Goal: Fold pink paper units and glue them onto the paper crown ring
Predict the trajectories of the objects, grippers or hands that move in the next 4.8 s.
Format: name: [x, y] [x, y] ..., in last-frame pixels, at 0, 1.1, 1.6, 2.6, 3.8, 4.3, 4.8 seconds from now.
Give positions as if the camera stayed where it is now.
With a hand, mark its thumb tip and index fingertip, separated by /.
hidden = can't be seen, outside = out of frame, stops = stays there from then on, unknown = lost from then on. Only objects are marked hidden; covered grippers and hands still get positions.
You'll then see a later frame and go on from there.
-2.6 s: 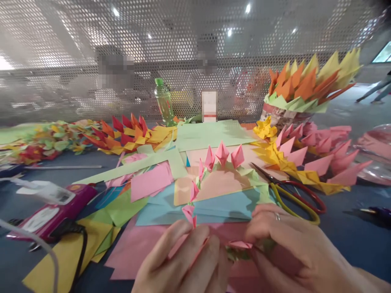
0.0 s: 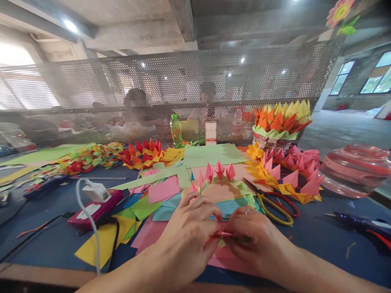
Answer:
green paper crown ring with pink petals: [221, 198] [215, 190] [217, 162] [217, 173] stops
left hand: [222, 232]/[226, 237] [202, 169]/[204, 164] [217, 185]/[220, 190] [218, 187]/[220, 188] [213, 182]/[217, 188] unknown
right hand: [231, 236]/[222, 241] [222, 201]/[226, 202] [219, 168]/[218, 164] [221, 178]/[218, 174] [218, 183]/[217, 178] [216, 184]/[216, 181] [220, 180]/[221, 181]

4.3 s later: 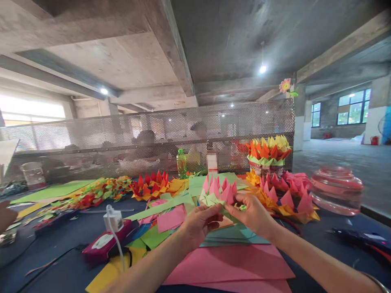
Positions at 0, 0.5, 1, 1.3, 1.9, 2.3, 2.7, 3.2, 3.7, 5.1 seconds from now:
green paper crown ring with pink petals: [219, 195] [220, 195] [220, 195] [219, 195] [219, 195] [219, 194] [219, 194] [220, 195] [220, 195] [207, 203]
right hand: [221, 205]/[221, 203] [225, 199]/[225, 202] [224, 200]/[225, 201] [224, 201]/[225, 203] [224, 203]/[228, 209] [220, 208]/[224, 210] [220, 208]/[223, 211] [219, 208]/[222, 211] [218, 208]/[222, 213] [226, 205]/[225, 198]

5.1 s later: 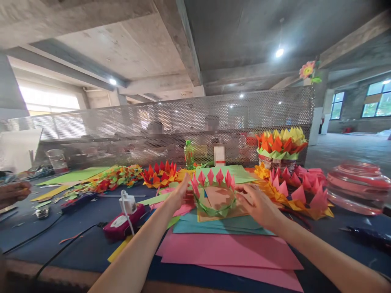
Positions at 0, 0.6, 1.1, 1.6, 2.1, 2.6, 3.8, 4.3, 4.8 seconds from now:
green paper crown ring with pink petals: [214, 194] [218, 190] [222, 195] stops
small pink paper sheet: [183, 208] [183, 208] [183, 208] [179, 207] [177, 204] [210, 178] [251, 249] [252, 263] [253, 278]
right hand: [234, 196]/[233, 190] [237, 193]/[236, 189] [239, 196]/[238, 191] [239, 195]/[239, 192] [238, 197]/[236, 196] [243, 189]/[237, 188] unknown

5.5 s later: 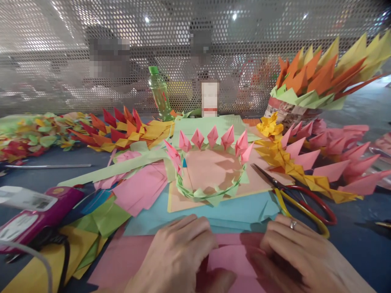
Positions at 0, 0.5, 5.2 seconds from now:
left hand: [215, 262]/[206, 266] [217, 242]/[203, 262] unknown

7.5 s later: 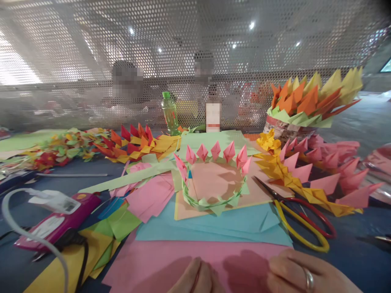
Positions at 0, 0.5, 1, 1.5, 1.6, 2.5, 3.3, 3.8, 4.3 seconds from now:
small pink paper sheet: hidden hidden hidden [233, 270] [233, 270] [230, 251] [239, 260] [233, 268] [233, 251]

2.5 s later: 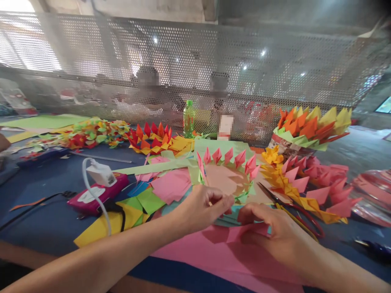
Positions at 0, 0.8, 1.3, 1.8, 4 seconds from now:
small pink paper sheet: [239, 234] [248, 238] [244, 242] [244, 231] [240, 228]
left hand: [234, 199]/[227, 218] [251, 232]/[240, 235] [236, 246]/[248, 236] [226, 239]/[240, 223] [234, 270]/[240, 262]
right hand: [245, 235]/[239, 228] [252, 238]/[244, 225] [260, 242]/[243, 241] [260, 245]/[248, 252] [240, 245]/[250, 254]

